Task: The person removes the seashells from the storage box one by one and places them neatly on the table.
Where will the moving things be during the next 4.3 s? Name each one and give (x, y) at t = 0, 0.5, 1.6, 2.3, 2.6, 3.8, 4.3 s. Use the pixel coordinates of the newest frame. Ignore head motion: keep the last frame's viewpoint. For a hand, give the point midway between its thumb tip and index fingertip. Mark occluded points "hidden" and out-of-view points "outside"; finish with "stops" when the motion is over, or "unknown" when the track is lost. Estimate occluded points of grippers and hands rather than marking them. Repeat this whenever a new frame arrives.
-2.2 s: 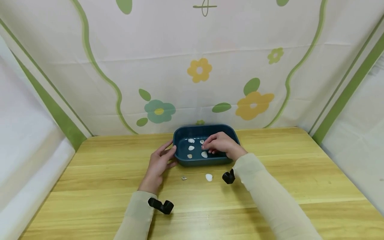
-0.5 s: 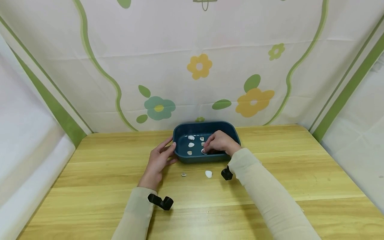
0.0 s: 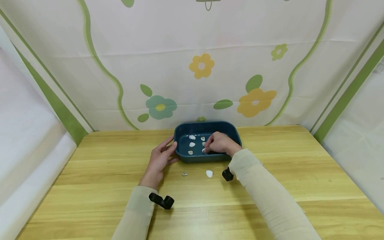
white fan-shaped seashell: (205, 151) (204, 151) (203, 149) (202, 146) (202, 146) (202, 132) (203, 141)
right hand: (204, 151) (205, 150) (204, 148) (202, 145) (201, 144) (203, 131) (205, 140)

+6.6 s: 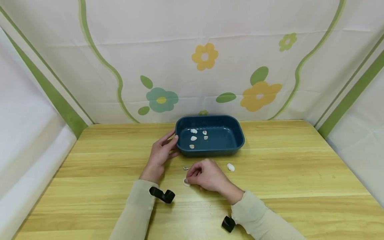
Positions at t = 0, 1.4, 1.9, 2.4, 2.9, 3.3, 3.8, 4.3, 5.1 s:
right hand: (186, 182) (195, 167) (201, 160) (196, 138) (190, 140) (190, 145) stops

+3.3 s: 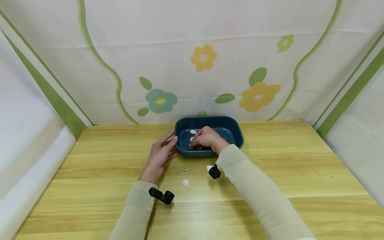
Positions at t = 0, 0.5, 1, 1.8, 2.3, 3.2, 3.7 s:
small beige seashell: (191, 147) (191, 147) (191, 147) (191, 147) (190, 145) (192, 131) (196, 129)
right hand: (190, 146) (189, 147) (190, 147) (192, 147) (189, 145) (192, 131) (197, 130)

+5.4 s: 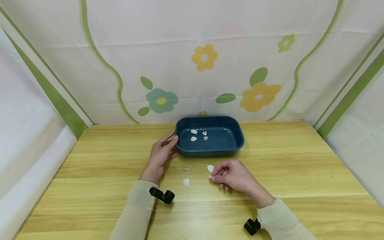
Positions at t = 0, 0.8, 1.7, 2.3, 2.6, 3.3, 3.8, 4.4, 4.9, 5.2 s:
right hand: (212, 179) (213, 181) (217, 174) (215, 148) (207, 130) (206, 134) (206, 137) stops

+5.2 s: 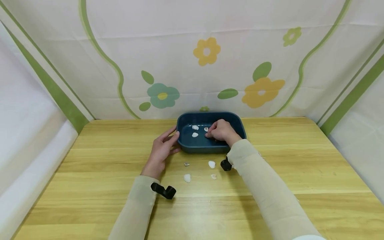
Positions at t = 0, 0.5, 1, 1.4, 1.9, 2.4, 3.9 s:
small brownish seashell: (207, 135) (206, 135) (206, 133) (204, 128) (209, 124) (221, 146) (237, 177)
right hand: (207, 136) (207, 135) (207, 134) (205, 128) (210, 123) (222, 146) (237, 179)

